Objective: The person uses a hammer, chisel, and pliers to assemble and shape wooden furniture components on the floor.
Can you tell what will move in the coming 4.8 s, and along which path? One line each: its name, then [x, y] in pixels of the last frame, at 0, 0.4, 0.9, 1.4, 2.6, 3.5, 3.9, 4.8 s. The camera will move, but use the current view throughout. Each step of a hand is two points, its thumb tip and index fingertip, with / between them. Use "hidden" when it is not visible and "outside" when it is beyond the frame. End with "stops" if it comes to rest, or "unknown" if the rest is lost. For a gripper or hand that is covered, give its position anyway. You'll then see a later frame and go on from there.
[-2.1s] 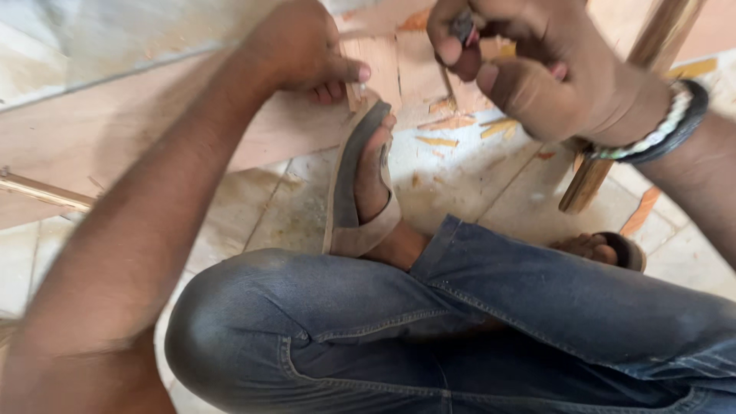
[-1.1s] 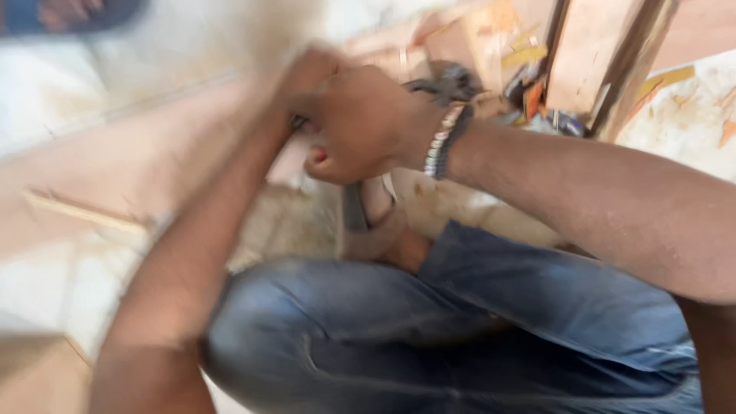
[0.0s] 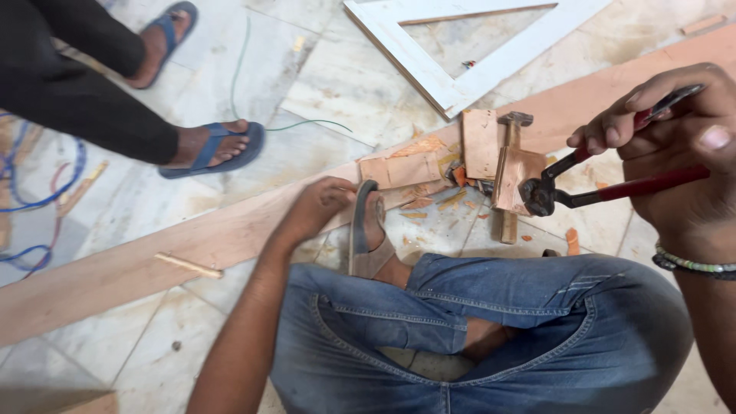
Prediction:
red-handled pincer pliers: [600, 170] [530, 175] [508, 193] [525, 188] [566, 192] stops
wooden-handled hammer: [511, 161] [511, 161] [511, 161] [511, 161] [537, 190] [514, 182] [508, 191] [479, 218]
small plywood block with nails: [516, 181] [445, 204] [445, 241] [436, 221] [433, 198] [428, 185] [441, 177] [438, 173]
left hand: [353, 198]/[355, 189] [463, 247]/[446, 168] [460, 228]/[444, 231] [433, 231]/[439, 200] [453, 209]/[408, 180] [425, 188]/[418, 203] [440, 193]/[424, 167] [441, 189]/[420, 171]
right hand: [703, 121]/[635, 119] [646, 110]/[575, 96] [541, 166]/[527, 131] [569, 160]/[557, 124] [515, 197]/[523, 203] [499, 188]/[500, 190] [496, 182]/[483, 184] [469, 227]/[467, 221]

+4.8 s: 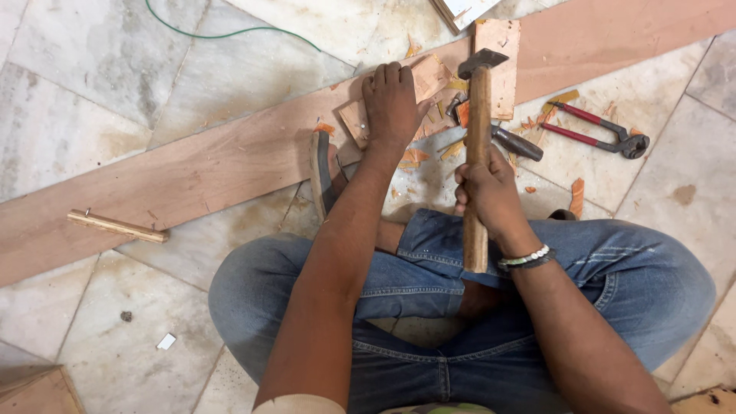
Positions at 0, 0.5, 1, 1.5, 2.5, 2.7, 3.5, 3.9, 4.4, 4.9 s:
wooden-handled hammer: [478, 149] [460, 143] [470, 132] [492, 122] [547, 127] [500, 141] [458, 148] [462, 150] [464, 157] [457, 156]
small plywood block with nails: [427, 77] [424, 77] [429, 73] [430, 76] [406, 83] [409, 80] [400, 74] [400, 79] stops
left hand: [430, 103]/[405, 77] [435, 100]/[405, 70] [438, 99]/[406, 68] [436, 98]/[405, 70] [420, 103]/[399, 53] [422, 103]/[404, 52] [415, 104]/[399, 50] [415, 106]/[399, 56] [417, 97]/[400, 55] [400, 64]/[383, 56]
right hand: [467, 164]/[465, 155] [448, 153]/[450, 151] [455, 139]/[460, 141] [479, 126]/[474, 127] [540, 152]/[533, 152] [496, 158]/[492, 162] [452, 173]/[451, 163] [456, 172]/[460, 154] [452, 167]/[452, 170] [448, 172]/[450, 179]

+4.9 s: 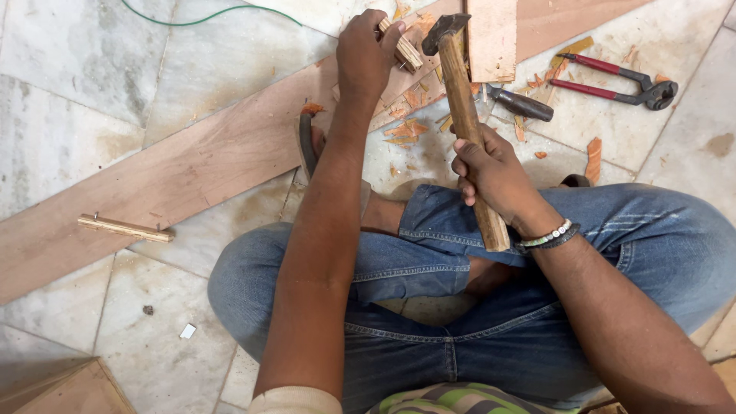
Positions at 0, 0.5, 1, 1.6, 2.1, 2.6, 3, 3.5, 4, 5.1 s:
wooden-handled hammer: [466, 124] [485, 112] [512, 114] [535, 86] [508, 96] [506, 102] [516, 103] [515, 99] [466, 113] [493, 107]
small plywood block with nails: [401, 46] [410, 48] [416, 45] [418, 48] [410, 57] [407, 51] [407, 49] [414, 40] [417, 49] [431, 43]
left hand: [400, 27]/[382, 20] [427, 82]/[399, 13] [427, 83]/[400, 18] [425, 86]/[402, 17] [424, 90]/[402, 26] [423, 79]/[395, 16] [433, 64]/[384, 20] [412, 72]/[395, 44] [417, 76]/[397, 42] [429, 78]/[403, 48]
right hand: [456, 142]/[459, 149] [472, 134]/[471, 124] [496, 132]/[500, 127] [522, 99]/[524, 73] [491, 116]/[488, 97] [498, 107]/[481, 97] [509, 110]/[492, 94] [506, 109]/[492, 97] [460, 141]/[457, 126] [481, 133]/[477, 117]

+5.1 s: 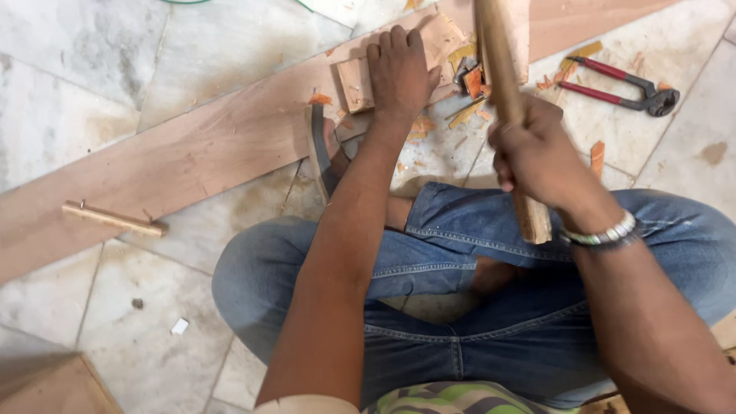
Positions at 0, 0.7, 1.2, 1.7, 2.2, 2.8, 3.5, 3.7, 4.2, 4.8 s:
wooden-handled hammer: [508, 106] [499, 80] [487, 116] [485, 107] [505, 116] [484, 107] [513, 107] [494, 116] [486, 124] [442, 107]
small plywood block with nails: [438, 40] [448, 38] [440, 45] [444, 43] [401, 35] [402, 46] [432, 54] [434, 53] [385, 36] [396, 33]
notched plywood piece: [370, 80] [370, 80] [370, 80] [370, 80] [370, 80] [370, 80] [370, 80] [367, 83] [325, 78] [329, 70]
left hand: [435, 76]/[409, 44] [442, 76]/[410, 39] [436, 85]/[413, 38] [446, 85]/[420, 29] [415, 64]/[393, 20] [415, 68]/[401, 22] [436, 79]/[410, 34] [429, 81]/[408, 40] [394, 64]/[358, 20] [410, 69]/[367, 12]
right hand: [496, 132]/[490, 116] [543, 121]/[532, 67] [537, 146]/[537, 100] [524, 146]/[520, 95] [500, 158]/[487, 126] [479, 138]/[483, 102] [500, 139]/[489, 111] [486, 146]/[475, 123] [481, 155]/[469, 132] [430, 140]/[434, 127]

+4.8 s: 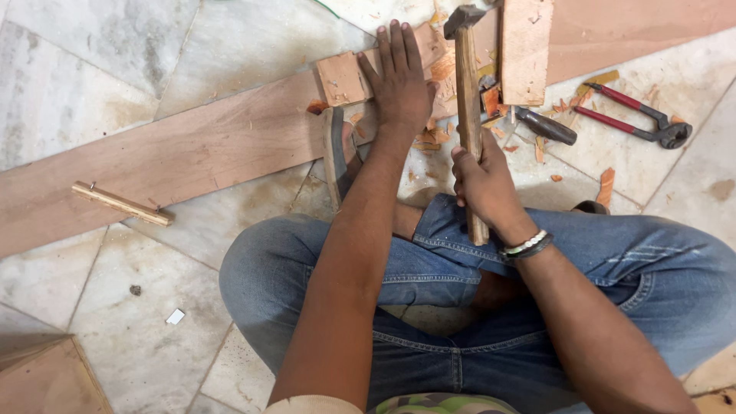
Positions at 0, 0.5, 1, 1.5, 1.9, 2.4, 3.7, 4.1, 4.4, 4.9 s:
wooden-handled hammer: [469, 117] [502, 103] [566, 97] [552, 86] [499, 116] [485, 125] [498, 97] [501, 98] [515, 98] [479, 114]
small plywood block with nails: [428, 45] [430, 45] [430, 45] [422, 57] [403, 54] [400, 48] [406, 49] [408, 45] [403, 39] [410, 46]
left hand: [438, 80]/[404, 22] [449, 85]/[396, 25] [453, 91]/[394, 24] [431, 80]/[402, 26] [404, 70]/[390, 11] [403, 33]/[385, 23] [428, 76]/[399, 18] [425, 75]/[398, 17] [416, 69]/[385, 7] [426, 83]/[409, 11]
right hand: [455, 147]/[459, 136] [482, 136]/[482, 121] [512, 132]/[512, 124] [530, 124]/[530, 121] [497, 146]/[490, 143] [486, 156]/[480, 159] [479, 121]/[484, 122] [492, 119]/[492, 121] [505, 115]/[499, 107] [473, 137]/[474, 136]

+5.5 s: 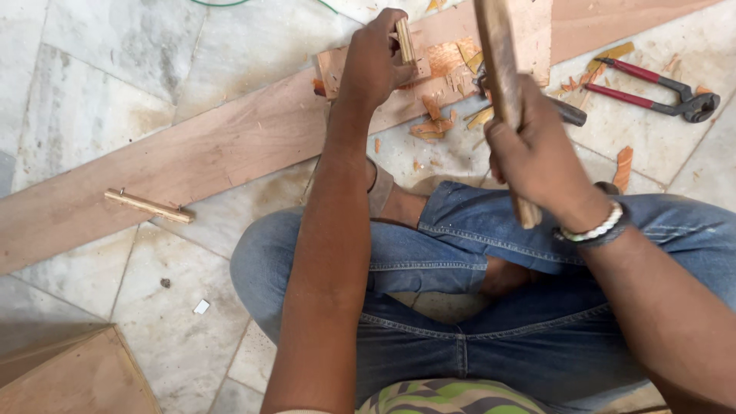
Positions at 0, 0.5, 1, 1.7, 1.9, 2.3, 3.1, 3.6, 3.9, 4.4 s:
wooden-handled hammer: [504, 92] [500, 91] [498, 95] [485, 105] [489, 101] [476, 122] [447, 130] [454, 131] [545, 118] [557, 82]
small plywood block with nails: [405, 41] [407, 22] [410, 34] [416, 50] [408, 48] [410, 49] [406, 50] [406, 52] [415, 51] [407, 50]
left hand: [419, 64]/[405, 17] [423, 42]/[393, 0] [420, 55]/[387, 20] [416, 79]/[390, 36] [405, 77]/[380, 33] [408, 77]/[375, 40] [405, 60]/[377, 50] [405, 54]/[377, 45] stops
right hand: [495, 126]/[494, 104] [493, 127]/[479, 103] [490, 128]/[477, 105] [480, 137]/[469, 121] [484, 134]/[474, 119] [473, 147]/[468, 143] [439, 164]/[440, 144] [444, 157]/[447, 141] [483, 155]/[487, 132] [522, 139]/[523, 112]

